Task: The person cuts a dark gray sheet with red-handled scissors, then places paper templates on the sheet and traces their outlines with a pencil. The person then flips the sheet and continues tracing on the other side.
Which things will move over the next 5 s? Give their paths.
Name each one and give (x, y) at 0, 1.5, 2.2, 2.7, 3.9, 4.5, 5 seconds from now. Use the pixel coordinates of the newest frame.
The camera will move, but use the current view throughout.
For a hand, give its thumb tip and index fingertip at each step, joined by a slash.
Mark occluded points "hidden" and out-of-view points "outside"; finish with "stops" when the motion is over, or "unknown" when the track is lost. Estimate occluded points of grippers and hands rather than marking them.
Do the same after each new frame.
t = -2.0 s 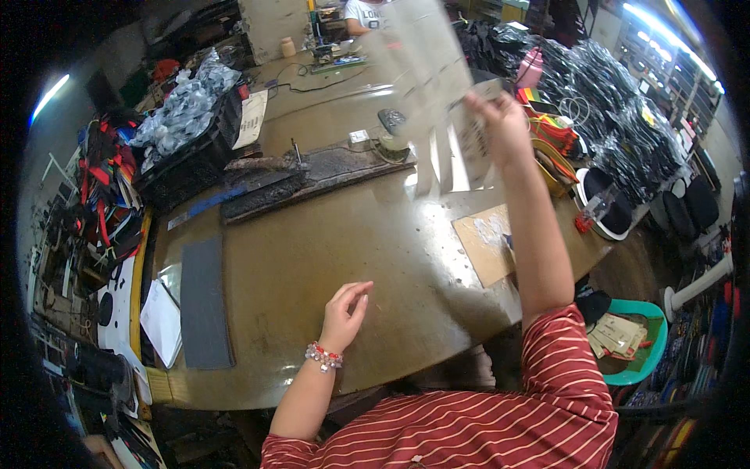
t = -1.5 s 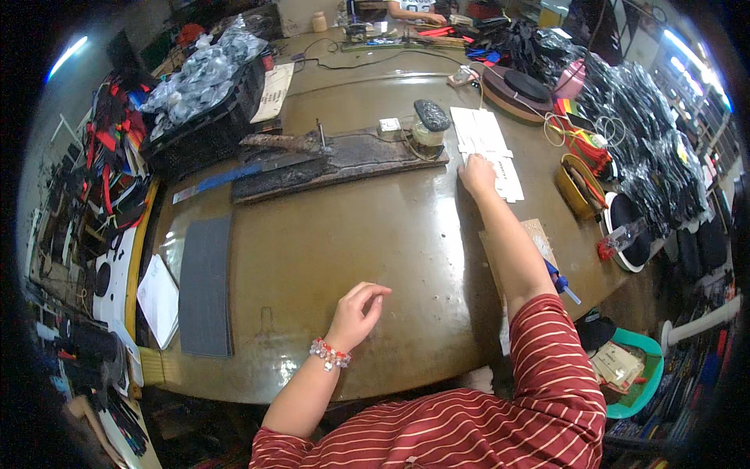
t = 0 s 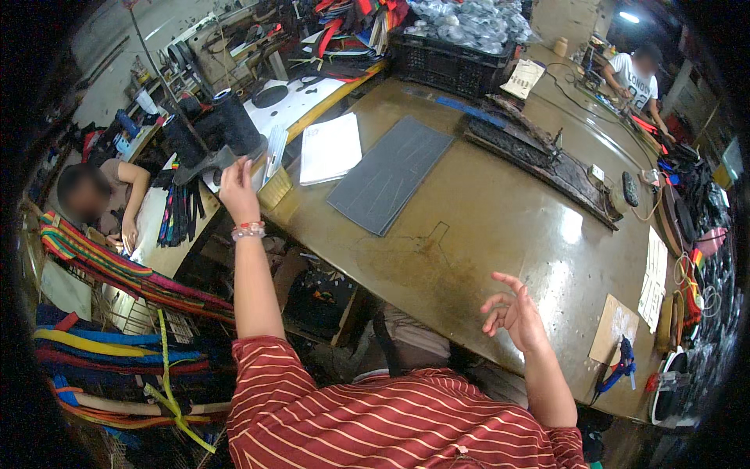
dark gray sheet: (390, 175) (414, 201) (405, 121) (405, 121) (393, 112) (388, 119) (388, 119)
left hand: (253, 165)/(250, 162) (385, 226)/(371, 196) (514, 234)/(527, 214) (492, 210)/(499, 198) (411, 140)/(413, 137) (448, 131)/(443, 129) (454, 134)/(445, 128)
right hand: (526, 282)/(494, 274) (509, 292)/(512, 277) (500, 289)/(496, 283) (695, 353)/(703, 355) unknown

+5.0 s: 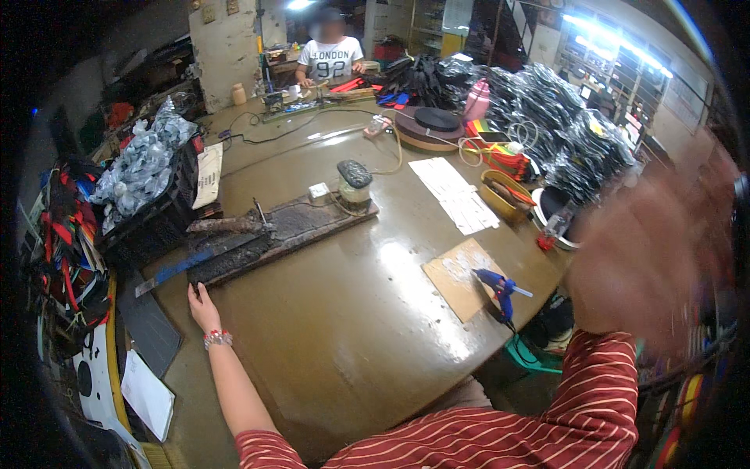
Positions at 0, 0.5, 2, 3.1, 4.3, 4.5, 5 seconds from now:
wooden board with cutter blade: (281, 238) (283, 239) (336, 278) stops
large black webbing roll: hidden hidden hidden hidden (539, 382) (500, 360) (492, 361)
small olive webbing roll: hidden hidden hidden hidden (546, 404) (511, 376) (536, 404)
left hand: (198, 285)/(190, 284) (183, 301)/(187, 298) (443, 336)/(455, 329) (424, 303)/(429, 290) (477, 388)/(488, 359) (472, 368)/(470, 342) (465, 369)/(466, 340)
right hand: (628, 209)/(622, 166) (340, 149)/(357, 152) outside unknown

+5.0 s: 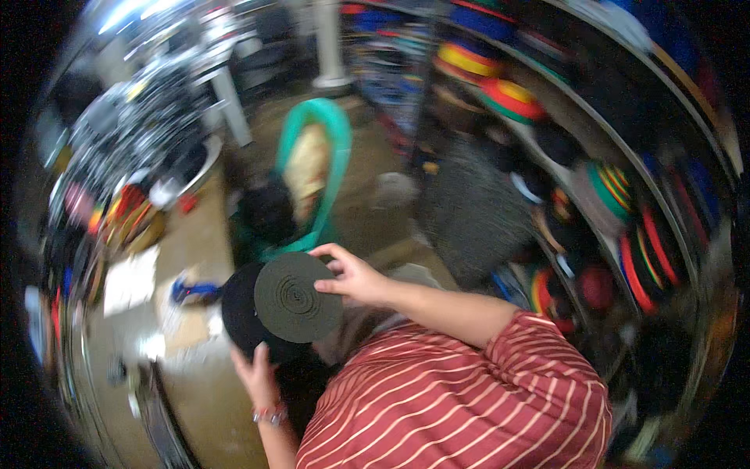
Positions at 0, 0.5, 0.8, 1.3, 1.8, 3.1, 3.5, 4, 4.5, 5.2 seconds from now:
large black webbing roll: (260, 314) (237, 318) (240, 318) (242, 362) (211, 466) (222, 464) outside outside outside outside
small olive webbing roll: (298, 298) (593, 271) (597, 277) hidden hidden hidden hidden hidden hidden hidden
left hand: (260, 347)/(237, 333) (219, 358)/(227, 342) (223, 352)/(213, 342) (260, 404)/(210, 381) (234, 455)/(219, 460) outside outside outside outside (241, 396)/(234, 388)
right hand: (317, 288)/(310, 254) (593, 279)/(607, 280) (589, 287)/(598, 293) (291, 322)/(265, 307) (215, 430)/(200, 430) (116, 322)/(116, 307) (149, 296)/(151, 297) (148, 262)/(130, 257) (329, 137)/(331, 131) (312, 127)/(323, 123)

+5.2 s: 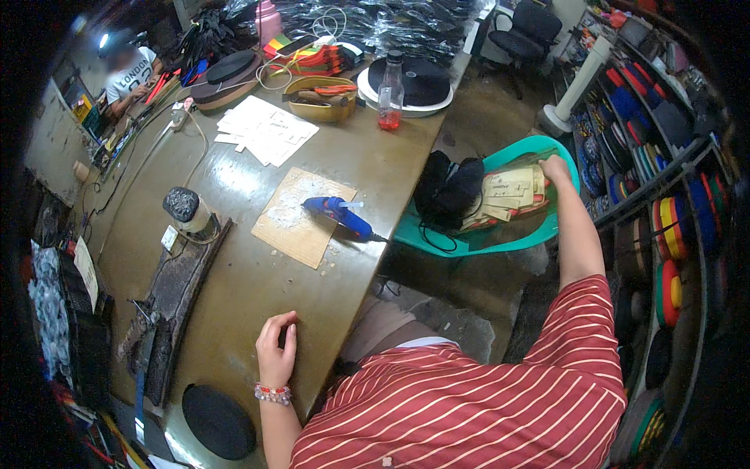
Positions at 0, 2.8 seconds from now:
plastic bag of cardboard patterns: (511, 193) (297, 343)
left hand: (291, 328)/(291, 317) (213, 359)/(202, 327)
right hand: (538, 162)/(547, 166) (424, 337)/(405, 315)

